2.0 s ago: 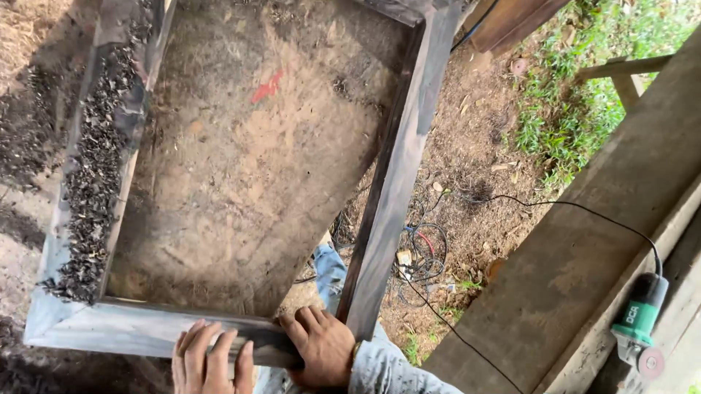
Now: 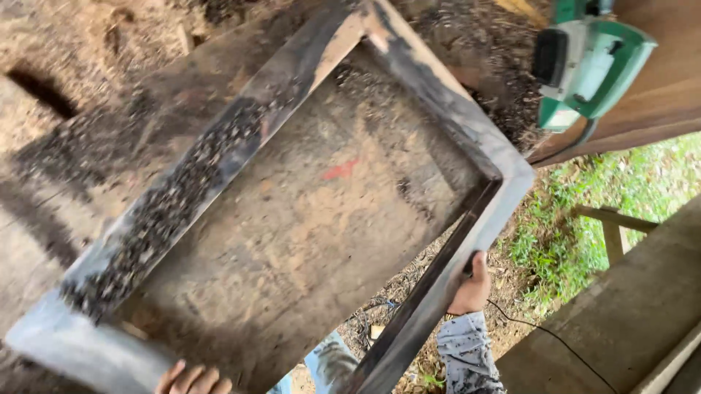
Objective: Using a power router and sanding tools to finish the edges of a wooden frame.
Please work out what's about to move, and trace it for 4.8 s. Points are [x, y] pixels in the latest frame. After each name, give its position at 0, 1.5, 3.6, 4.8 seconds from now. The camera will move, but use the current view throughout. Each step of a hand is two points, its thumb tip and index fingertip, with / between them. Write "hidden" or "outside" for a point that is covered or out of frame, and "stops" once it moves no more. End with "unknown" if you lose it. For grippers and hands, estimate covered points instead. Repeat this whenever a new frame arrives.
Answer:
dark rectangular wooden frame: [287, 224] [289, 194] [226, 289] [226, 289]
right hand: [481, 256]/[463, 251] [340, 360]/[372, 327] outside outside

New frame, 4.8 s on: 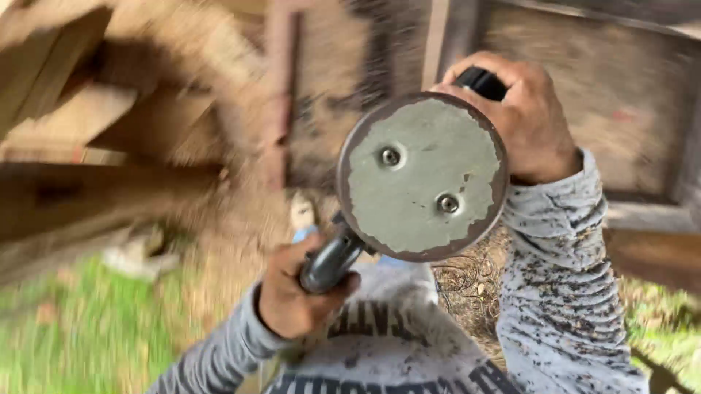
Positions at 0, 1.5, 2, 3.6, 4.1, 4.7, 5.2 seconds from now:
gray-green power router: [422, 181] [663, 197] [675, 202] [689, 162] [655, 170] [654, 183] [635, 184]
left hand: [350, 292]/[345, 270] [543, 237]/[542, 217] [544, 239]/[544, 216] [591, 242]/[598, 221] [581, 238]/[584, 224] [565, 230]/[566, 215] [537, 221]/[533, 208]
right hand: [431, 122]/[425, 110] outside outside unknown

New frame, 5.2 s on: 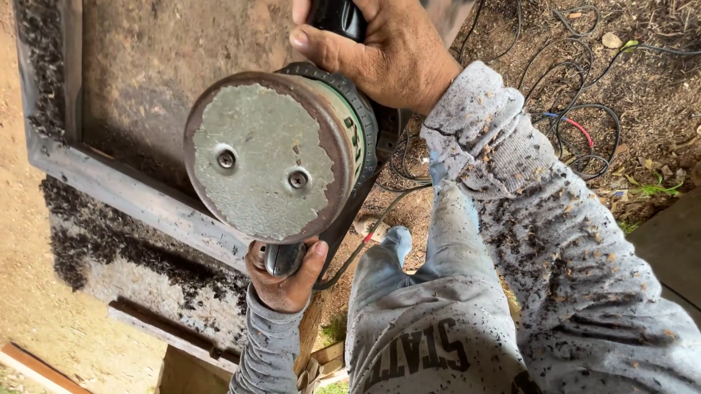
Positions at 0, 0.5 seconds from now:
gray-green power router: [287, 153] [282, 184]
left hand: [321, 248]/[309, 239] [307, 266]/[284, 240]
right hand: [310, 49]/[310, 34] [287, 77]/[296, 53]

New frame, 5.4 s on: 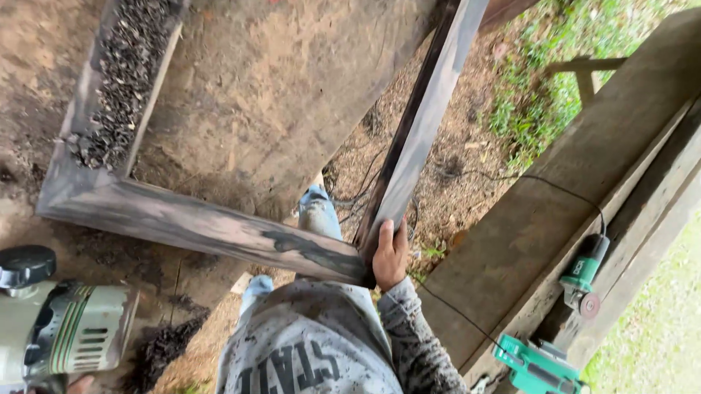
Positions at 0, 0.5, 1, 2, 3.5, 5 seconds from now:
dark rectangular wooden frame: [290, 66] [365, 100] [349, 139] hidden outside [278, 88]
right hand: [389, 222]/[394, 210] [386, 225]/[391, 212] [388, 233]/[385, 229] [463, 247]/[436, 237] [474, 51]/[473, 51] [449, 133]/[428, 154]

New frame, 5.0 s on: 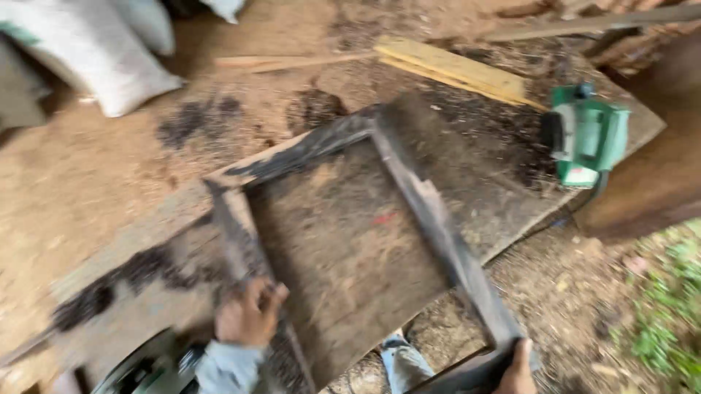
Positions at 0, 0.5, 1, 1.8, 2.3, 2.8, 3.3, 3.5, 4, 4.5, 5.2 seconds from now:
dark rectangular wooden frame: [356, 274] [362, 229] [366, 199] [379, 185] [379, 199] [309, 325] [309, 325] [309, 325] [241, 344] [227, 272] [282, 248]
reddish-brown sandpaper square: hidden hidden hidden hidden [428, 303] [477, 328] [523, 171] [521, 180] stops
left hand: [282, 285]/[263, 280] [279, 99]/[261, 105] [274, 141]/[280, 139] unknown

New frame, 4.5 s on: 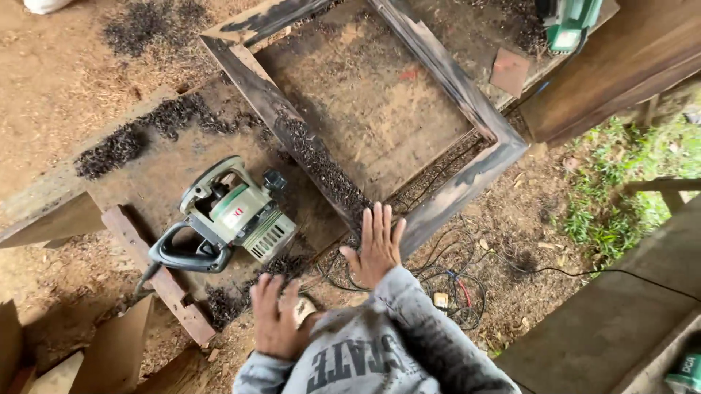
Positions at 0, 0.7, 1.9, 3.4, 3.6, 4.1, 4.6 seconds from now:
dark rectangular wooden frame: [367, 98] [366, 114] [412, 111] [440, 101] [438, 97] [456, 113] [472, 109]
gray-green power router: [235, 217] [235, 217] [266, 229] [433, 199] [432, 196] [447, 192] [451, 197]
left hand: [326, 313]/[298, 281] [278, 305]/[246, 277] [220, 276]/[235, 261] [389, 262]/[383, 252] [392, 259]/[384, 253] [406, 252]/[403, 242] [408, 259]/[404, 252]
right hand: [340, 250]/[371, 212] [328, 212]/[317, 186] [457, 228]/[455, 230] [459, 222]/[458, 219] [464, 218]/[460, 215] [481, 213]/[478, 210] [489, 211]/[491, 209]

